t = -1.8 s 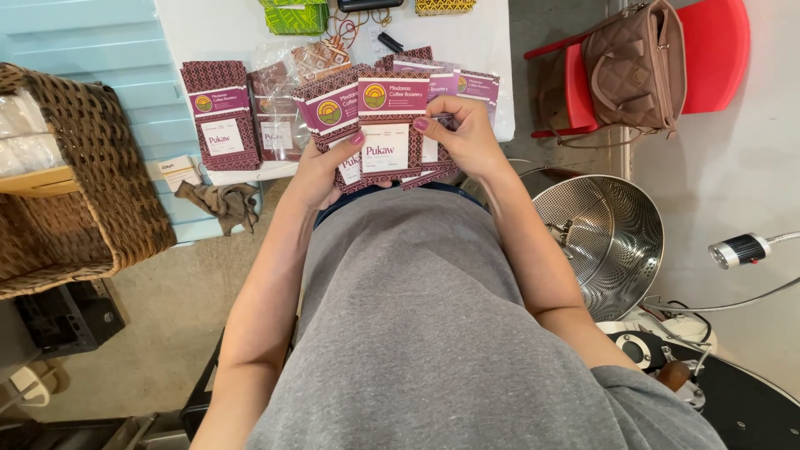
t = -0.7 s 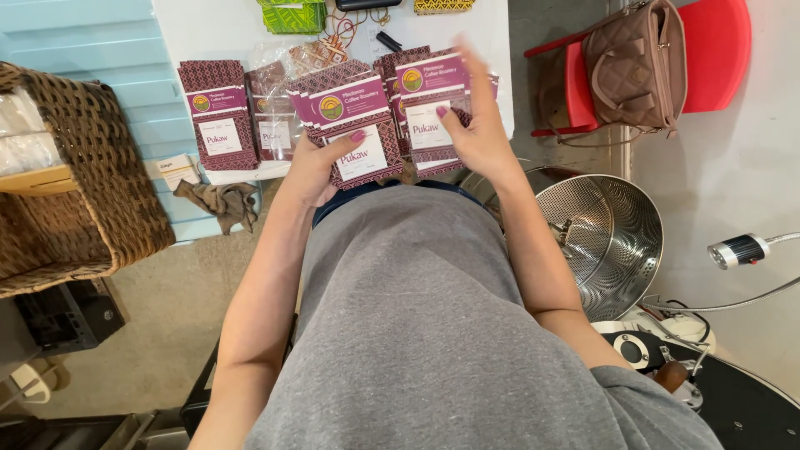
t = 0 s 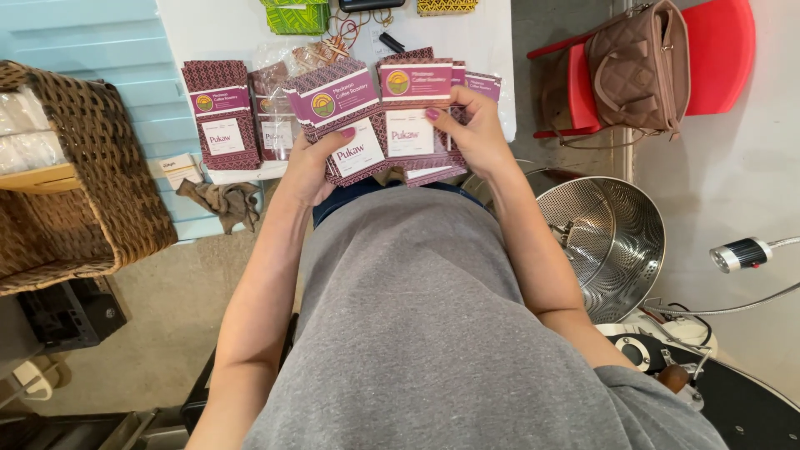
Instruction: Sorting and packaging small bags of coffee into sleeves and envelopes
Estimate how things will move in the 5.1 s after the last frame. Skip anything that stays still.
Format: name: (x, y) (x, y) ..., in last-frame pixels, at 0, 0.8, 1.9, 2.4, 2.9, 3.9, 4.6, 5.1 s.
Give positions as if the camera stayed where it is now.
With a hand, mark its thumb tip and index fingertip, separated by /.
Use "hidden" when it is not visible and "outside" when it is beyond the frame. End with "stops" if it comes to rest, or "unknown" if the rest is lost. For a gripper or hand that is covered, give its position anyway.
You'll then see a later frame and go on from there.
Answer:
left hand: (357, 135)/(344, 107) (378, 142)/(370, 116) (367, 138)/(358, 109) (366, 142)/(352, 105) (374, 139)/(363, 105) (388, 142)/(366, 101) (346, 141)/(335, 114) (392, 145)/(362, 105)
right hand: (417, 110)/(428, 108) (399, 128)/(405, 122) (398, 129)/(415, 126) (429, 116)/(415, 108) (399, 132)/(413, 131) (394, 132)/(402, 118) (434, 113)/(476, 58) (390, 141)/(403, 125)

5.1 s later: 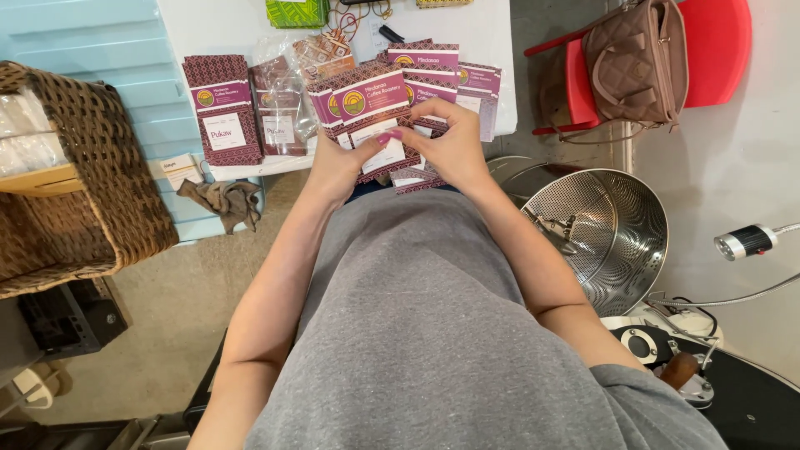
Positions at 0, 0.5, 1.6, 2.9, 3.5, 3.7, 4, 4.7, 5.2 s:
left hand: (397, 136)/(366, 97) (353, 129)/(332, 97) (379, 136)/(358, 97) (358, 116)/(341, 94) (377, 115)/(352, 86) (353, 113)/(333, 89) (384, 129)/(358, 90) (372, 129)/(347, 91) (360, 126)/(346, 98)
right hand: (395, 131)/(408, 115) (442, 104)/(466, 89) (427, 121)/(409, 110) (418, 117)/(431, 111) (412, 109)/(424, 111) (435, 98)/(461, 93) (428, 112)/(412, 109) (440, 105)/(444, 82) (428, 103)/(444, 102)

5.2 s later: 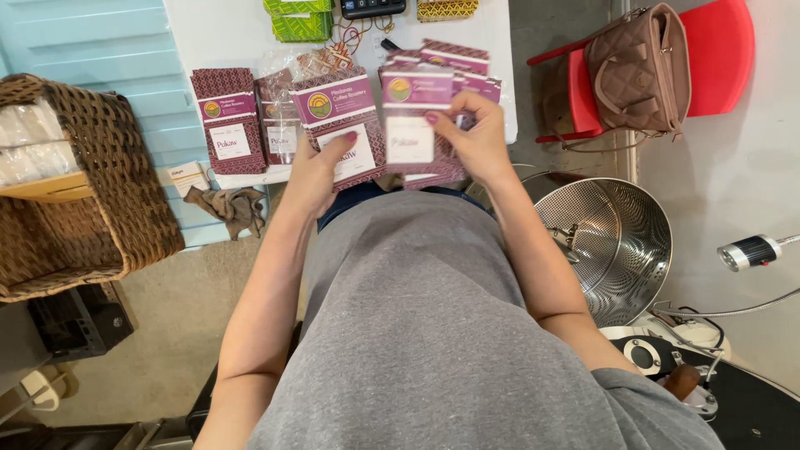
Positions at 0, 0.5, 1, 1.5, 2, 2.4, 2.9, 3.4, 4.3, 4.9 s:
stack of purple patterned coffee sleeves: (368, 125) (379, 127) (370, 126) (356, 127) (378, 128) (380, 126) (378, 129) (371, 125) (361, 128) (384, 129)
left hand: (360, 137)/(348, 110) (402, 138)/(368, 103) (357, 136)/(346, 115) (349, 134)/(336, 110) (399, 142)/(370, 107) (364, 134)/(353, 108) (369, 140)/(351, 111) (355, 137)/(347, 114) (349, 141)/(334, 111) (400, 142)/(381, 108)
right hand: (427, 114)/(443, 114) (405, 133)/(406, 122) (426, 113)/(443, 122) (444, 111)/(470, 110) (403, 138)/(404, 125) (410, 123)/(426, 120) (433, 120)/(428, 103) (430, 116)/(451, 116) (430, 109)/(453, 115) (411, 126)/(408, 118)

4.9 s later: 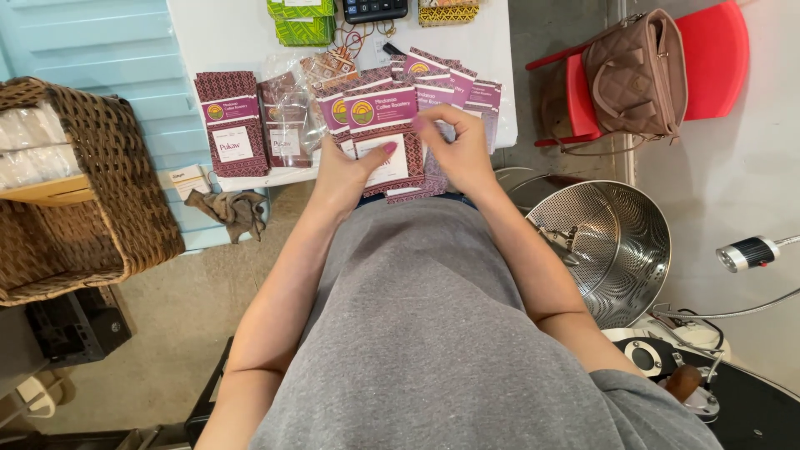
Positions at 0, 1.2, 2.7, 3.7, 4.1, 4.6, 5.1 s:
stack of purple patterned coffee sleeves: (386, 131) (394, 131) (398, 132) (396, 126) (402, 134) (424, 164) (445, 183)
left hand: (402, 145)/(383, 111) (384, 130)/(383, 114) (379, 125)/(373, 109) (359, 125)/(355, 111) (392, 130)/(373, 117) (414, 187)/(415, 154) (433, 207)/(444, 187)
right hand: (413, 128)/(410, 121) (407, 131)/(414, 131) (416, 124)/(432, 131) (421, 117)/(431, 118) (418, 123)/(428, 128) (431, 154)/(495, 78) (470, 142)/(444, 124)

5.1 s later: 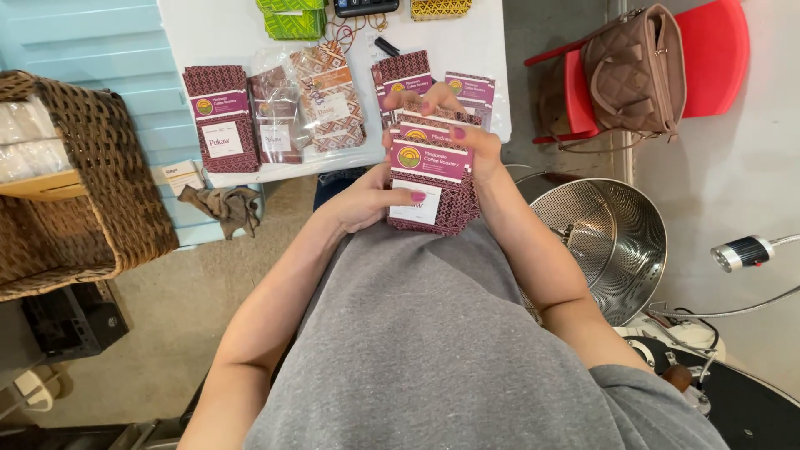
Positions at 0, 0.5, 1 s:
stack of purple patterned coffee sleeves: (431, 177) (426, 177) (408, 202)
left hand: (420, 201)/(432, 182) (400, 225)/(459, 187) (404, 238)/(454, 199)
right hand: (452, 135)/(427, 116) (507, 118)/(429, 79) (483, 133)/(383, 75)

